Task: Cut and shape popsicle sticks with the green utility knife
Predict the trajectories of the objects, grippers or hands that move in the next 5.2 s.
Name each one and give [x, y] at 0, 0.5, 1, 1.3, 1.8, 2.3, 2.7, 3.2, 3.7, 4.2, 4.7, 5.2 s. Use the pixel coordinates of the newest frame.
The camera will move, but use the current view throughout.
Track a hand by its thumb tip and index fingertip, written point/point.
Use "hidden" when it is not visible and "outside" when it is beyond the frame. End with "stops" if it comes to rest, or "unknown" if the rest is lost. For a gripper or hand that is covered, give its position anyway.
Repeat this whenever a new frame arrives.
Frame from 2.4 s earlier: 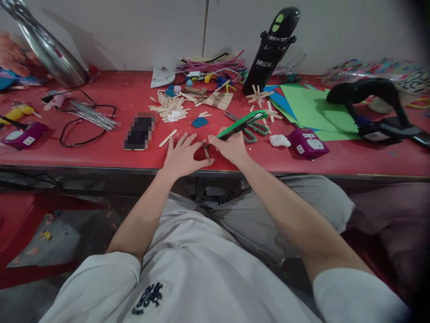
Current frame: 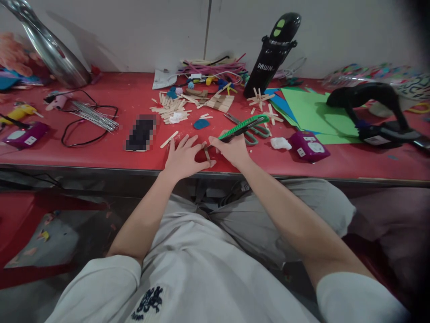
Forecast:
green utility knife: [243, 127] [244, 126] [241, 127] [243, 126] [242, 127] [243, 127] [242, 127] [242, 127] [245, 128] [247, 127] [248, 132] [241, 136]

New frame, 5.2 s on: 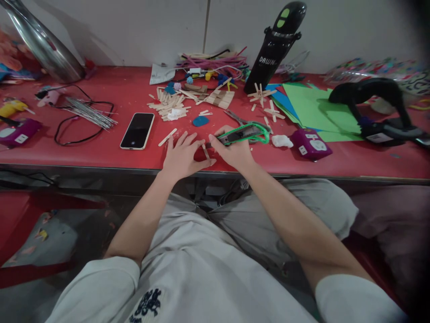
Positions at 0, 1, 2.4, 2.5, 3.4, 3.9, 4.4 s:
green utility knife: [242, 134] [237, 136] [239, 149] [239, 148] [244, 155] [237, 149] [241, 148]
wooden popsicle stick: [206, 152] [206, 152] [207, 153] [207, 153] [199, 141] [202, 135] [202, 138]
marked wooden popsicle stick: hidden hidden hidden hidden [205, 153] [188, 152] [188, 152]
left hand: [214, 161]/[205, 142] [214, 163]/[205, 144] [210, 163]/[205, 144] [211, 163]/[205, 143] [194, 135]/[196, 134] [197, 119]/[199, 120] [200, 124]/[201, 124]
right hand: [211, 137]/[217, 141] [207, 140]/[215, 144] [207, 143]/[218, 152] [208, 143]/[217, 152] [207, 145]/[210, 144] [217, 138]/[211, 135] [221, 135]/[214, 133]

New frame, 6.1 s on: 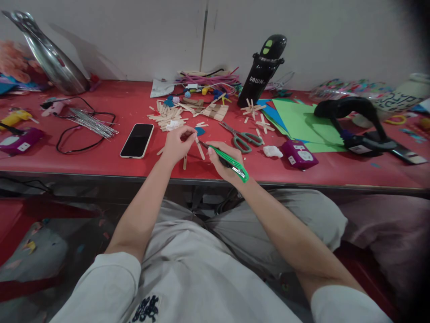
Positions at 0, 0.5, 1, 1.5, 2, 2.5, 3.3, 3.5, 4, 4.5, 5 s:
green utility knife: [228, 161] [227, 162] [229, 159] [227, 160] [225, 162] [228, 149] [219, 137] [219, 141] [217, 150] stops
wooden popsicle stick: [200, 149] [199, 149] [199, 149] [198, 149] [198, 146] [196, 144] [188, 141] stops
left hand: [195, 135]/[197, 136] [195, 135]/[196, 136] [195, 135]/[196, 136] [193, 135]/[195, 135] [197, 131]/[197, 132] [191, 129]/[191, 132] [182, 127]/[183, 130] [184, 127]/[185, 129] [192, 128]/[193, 131] stops
right hand: [211, 151]/[205, 148] [210, 152]/[204, 149] [211, 149]/[205, 152] [209, 151]/[206, 158] [209, 152]/[204, 148] [205, 145]/[211, 144] [224, 137]/[225, 137] [223, 145]/[222, 143] [213, 150]/[206, 143] stops

